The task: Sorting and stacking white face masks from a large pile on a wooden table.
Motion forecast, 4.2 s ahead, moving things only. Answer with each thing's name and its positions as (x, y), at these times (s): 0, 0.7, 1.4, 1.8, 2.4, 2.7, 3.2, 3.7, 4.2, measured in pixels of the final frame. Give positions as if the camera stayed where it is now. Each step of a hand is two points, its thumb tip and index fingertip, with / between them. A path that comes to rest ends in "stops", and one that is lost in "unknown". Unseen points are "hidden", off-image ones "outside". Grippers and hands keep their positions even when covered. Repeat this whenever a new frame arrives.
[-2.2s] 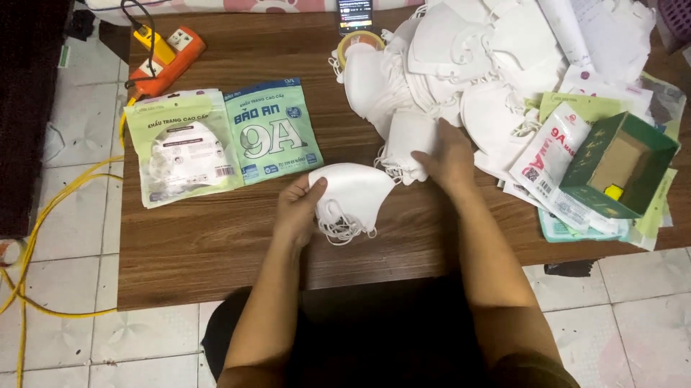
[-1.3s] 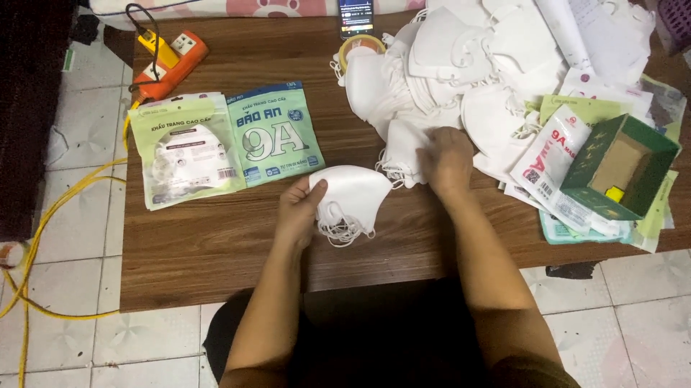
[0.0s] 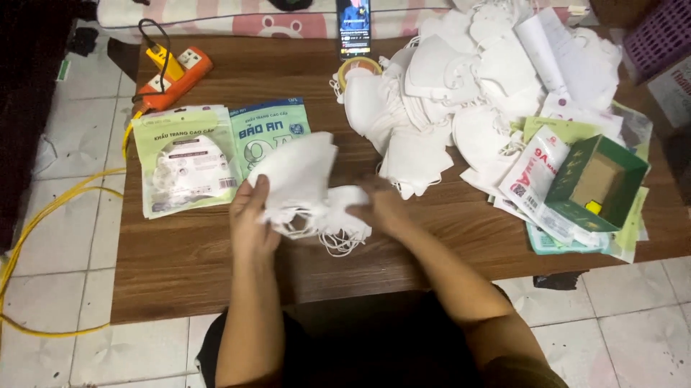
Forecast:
stack of white face masks: (295, 180) (298, 185) (331, 200) (333, 208) (348, 221) (345, 210) (346, 210) (342, 210) (351, 221)
small stack of white face masks: (345, 216) (377, 193) (411, 165) stops
left hand: (265, 176)/(270, 167) (268, 179)/(271, 176) (308, 189)/(308, 181) (318, 194)/(320, 186) (335, 201)/(336, 195) (320, 193)/(324, 189) (321, 194)/(325, 191) (321, 194)/(323, 191) (333, 202)/(333, 194)
right hand: (346, 210)/(354, 184) (389, 190)/(390, 168) (425, 153)/(426, 146) (371, 191)/(377, 181) (355, 204)/(358, 196) (399, 168)/(408, 151) (406, 175)/(423, 144) (413, 160)/(417, 150) (358, 204)/(361, 193)

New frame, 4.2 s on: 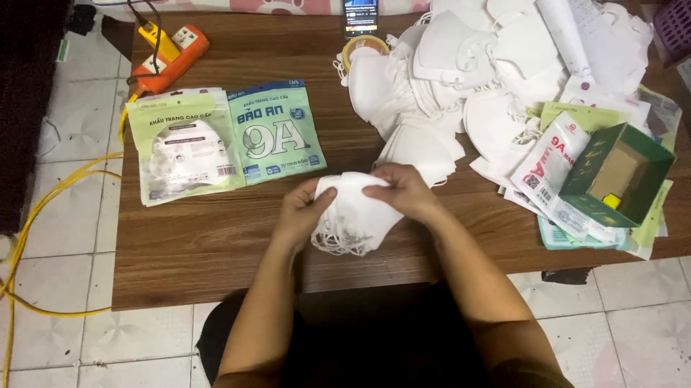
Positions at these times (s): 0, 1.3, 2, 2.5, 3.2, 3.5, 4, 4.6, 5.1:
stack of white face masks: (354, 211) (334, 201) (346, 199) (345, 203) (344, 218) (344, 187) (326, 223) stops
left hand: (336, 191)/(336, 182) (295, 164)/(320, 169) (319, 173)/(327, 174) (293, 162)/(327, 168) (346, 215)/(348, 193) (316, 172)/(305, 156) (295, 169)/(322, 187) (297, 171)/(326, 193) (301, 174)/(329, 187)
right hand: (363, 194)/(367, 183) (339, 218)/(347, 200) (343, 212)/(350, 198) (346, 201)/(347, 186) (348, 224)/(345, 208) (348, 188)/(353, 179) (326, 232)/(325, 204) (346, 209)/(342, 176) (335, 232)/(333, 201)

